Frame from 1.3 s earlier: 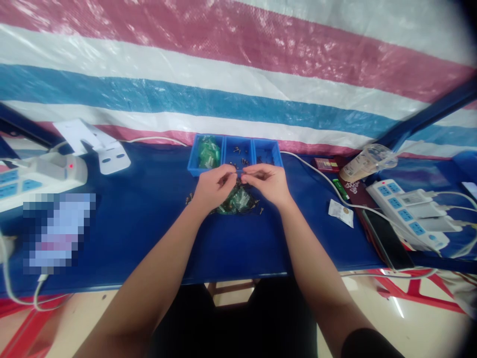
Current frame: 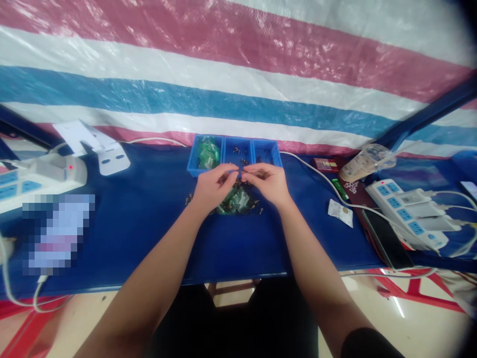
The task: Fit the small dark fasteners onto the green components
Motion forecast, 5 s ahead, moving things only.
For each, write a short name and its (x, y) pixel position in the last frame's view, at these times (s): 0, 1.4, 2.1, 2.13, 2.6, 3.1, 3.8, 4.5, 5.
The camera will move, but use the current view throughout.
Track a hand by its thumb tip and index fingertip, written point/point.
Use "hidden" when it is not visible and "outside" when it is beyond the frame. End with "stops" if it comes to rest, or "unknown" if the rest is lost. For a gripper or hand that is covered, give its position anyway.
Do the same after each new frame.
small dark fastener: (241, 171) (241, 171) (241, 171) (241, 171) (241, 171) (240, 173) (274, 155) hidden hidden
right hand: (243, 178)/(243, 170) (244, 177)/(245, 168) (243, 177)/(244, 169) (243, 177)/(244, 169) (244, 177)/(244, 169) (240, 180)/(242, 173) (277, 154)/(276, 152) (280, 154)/(274, 151) (276, 156)/(268, 154)

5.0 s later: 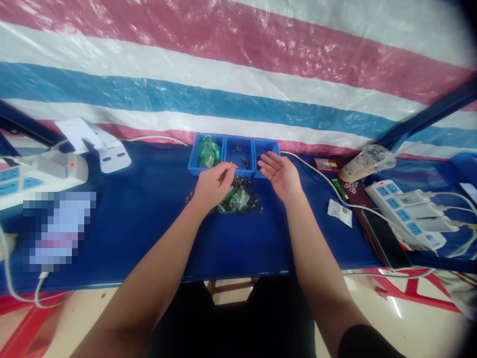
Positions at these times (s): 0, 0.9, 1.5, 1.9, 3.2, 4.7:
small dark fastener: hidden (258, 189) (244, 177) (242, 173) stops
left hand: (233, 171)/(236, 169) (232, 171)/(235, 170) (240, 179)/(242, 176) (239, 175)/(240, 173) stops
right hand: (277, 156)/(269, 154) (261, 190)/(259, 192) (246, 179)/(246, 178) (246, 177)/(245, 172) stops

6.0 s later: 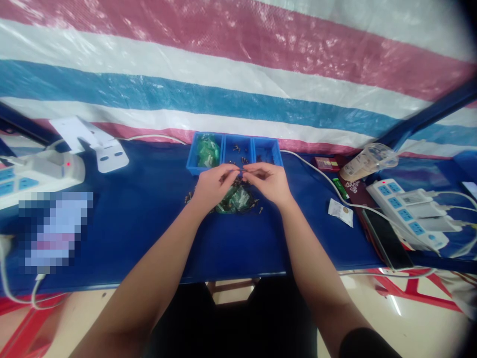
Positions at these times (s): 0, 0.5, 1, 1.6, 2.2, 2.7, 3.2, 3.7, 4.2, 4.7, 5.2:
small dark fastener: (241, 171) (242, 170) (243, 171) (243, 171) (238, 172) (241, 169) (241, 168) (250, 164) (269, 161) hidden hidden
small dark fastener with metal tip: (261, 210) (261, 210) (261, 210) (261, 210) (261, 210) (261, 210) (261, 210) (261, 210) (261, 210) (261, 211) (255, 197)
right hand: (244, 176)/(243, 170) (245, 176)/(243, 168) (246, 173)/(243, 169) (242, 171)/(238, 178) (240, 176)/(239, 172) (243, 171)/(243, 169) (244, 171)/(243, 168) (253, 164)/(251, 162) (272, 161)/(271, 161) (264, 211)/(260, 204) (257, 202)/(257, 198)

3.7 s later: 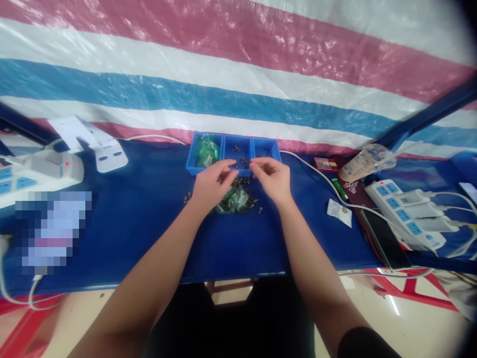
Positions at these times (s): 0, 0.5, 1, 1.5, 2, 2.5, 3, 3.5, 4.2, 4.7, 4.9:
small dark fastener: (250, 164) (269, 161) hidden hidden hidden hidden hidden hidden hidden hidden hidden
small dark fastener with metal tip: (260, 211) (260, 211) (260, 211) (254, 197) (244, 175) (243, 173) stops
left hand: (237, 173)/(235, 163) (234, 173)/(236, 167) (233, 173)/(236, 169) (234, 174)/(237, 171) (240, 179)/(242, 175) (238, 177)/(238, 174) (237, 176)/(238, 175) (237, 175)/(239, 172) (237, 175)/(238, 169) (236, 174)/(238, 172) (236, 175)/(238, 173)
right hand: (252, 164)/(251, 162) (271, 161)/(271, 161) (264, 211)/(259, 204) (257, 202)/(256, 198) (245, 181)/(246, 174) (243, 180)/(242, 170) stops

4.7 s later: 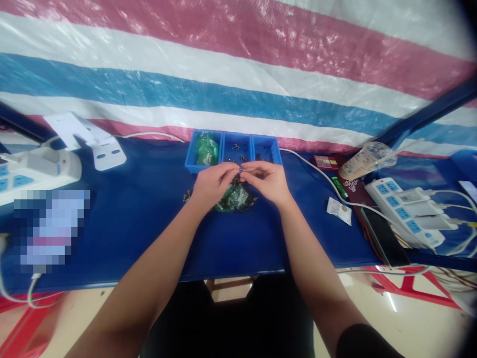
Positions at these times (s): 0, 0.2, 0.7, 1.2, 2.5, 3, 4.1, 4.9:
right hand: (242, 176)/(240, 167) (241, 176)/(240, 168) (242, 175)/(241, 167) (240, 177)/(238, 169) (242, 174)/(241, 166) (242, 172)/(238, 167) (248, 165)/(248, 168) (253, 185)/(245, 179)

